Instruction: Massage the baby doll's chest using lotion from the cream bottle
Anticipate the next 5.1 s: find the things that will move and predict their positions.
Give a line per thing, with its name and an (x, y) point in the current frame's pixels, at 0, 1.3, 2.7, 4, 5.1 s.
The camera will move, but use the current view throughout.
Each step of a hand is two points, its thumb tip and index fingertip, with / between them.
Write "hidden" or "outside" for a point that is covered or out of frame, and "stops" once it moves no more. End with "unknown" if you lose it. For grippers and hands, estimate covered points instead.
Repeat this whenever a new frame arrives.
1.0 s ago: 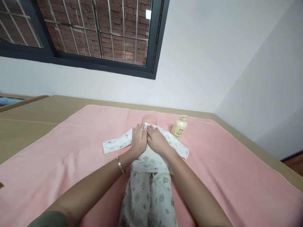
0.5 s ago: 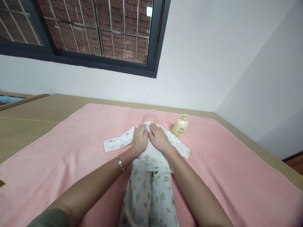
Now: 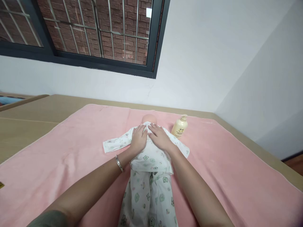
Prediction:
right hand: (149, 133)/(148, 125) (153, 128)/(155, 129) (153, 131)/(154, 134) (154, 129)/(153, 131) (153, 131)/(152, 132)

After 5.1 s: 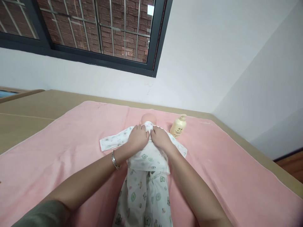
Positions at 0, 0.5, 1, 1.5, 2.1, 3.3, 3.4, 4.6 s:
left hand: (147, 131)/(146, 130) (146, 128)/(145, 127) (146, 129)/(145, 124) (145, 129)/(144, 124) (144, 129)/(144, 124) (164, 113)/(172, 117) (160, 119)/(167, 123) (143, 106)/(156, 110)
right hand: (152, 129)/(151, 131) (150, 131)/(150, 131) (153, 126)/(153, 123) (152, 128)/(149, 122) (150, 129)/(148, 123) (181, 121)/(179, 113) (181, 120)/(179, 114) (133, 137)/(145, 116)

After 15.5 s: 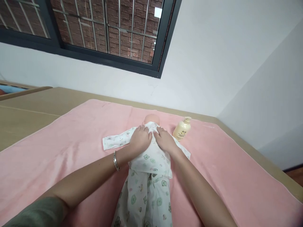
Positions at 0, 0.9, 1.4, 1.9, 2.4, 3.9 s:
baby doll in white patterned pajamas: (150, 160) (149, 160) (149, 160) (149, 160) (150, 159) (147, 167)
left hand: (150, 132)/(149, 131) (148, 130)/(148, 126) (145, 130)/(147, 126) (144, 130)/(147, 126) (153, 134)/(153, 127) (151, 117)/(160, 115)
right hand: (154, 131)/(154, 129) (154, 131)/(156, 125) (153, 132)/(151, 125) (153, 134)/(150, 127) (177, 123)/(174, 115) (184, 123)/(184, 116)

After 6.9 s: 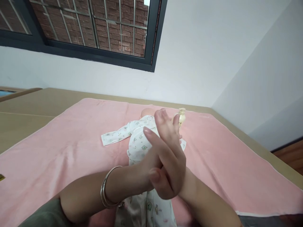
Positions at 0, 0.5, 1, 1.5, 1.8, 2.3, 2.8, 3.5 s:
baby doll in white patterned pajamas: (144, 154) (148, 150) stops
right hand: (149, 164)/(149, 123) (152, 124)/(149, 111) (149, 125)/(149, 119) (147, 125)/(149, 119) (147, 128)/(146, 121) (148, 127)/(148, 120) (150, 126)/(151, 124) (151, 126)/(151, 127)

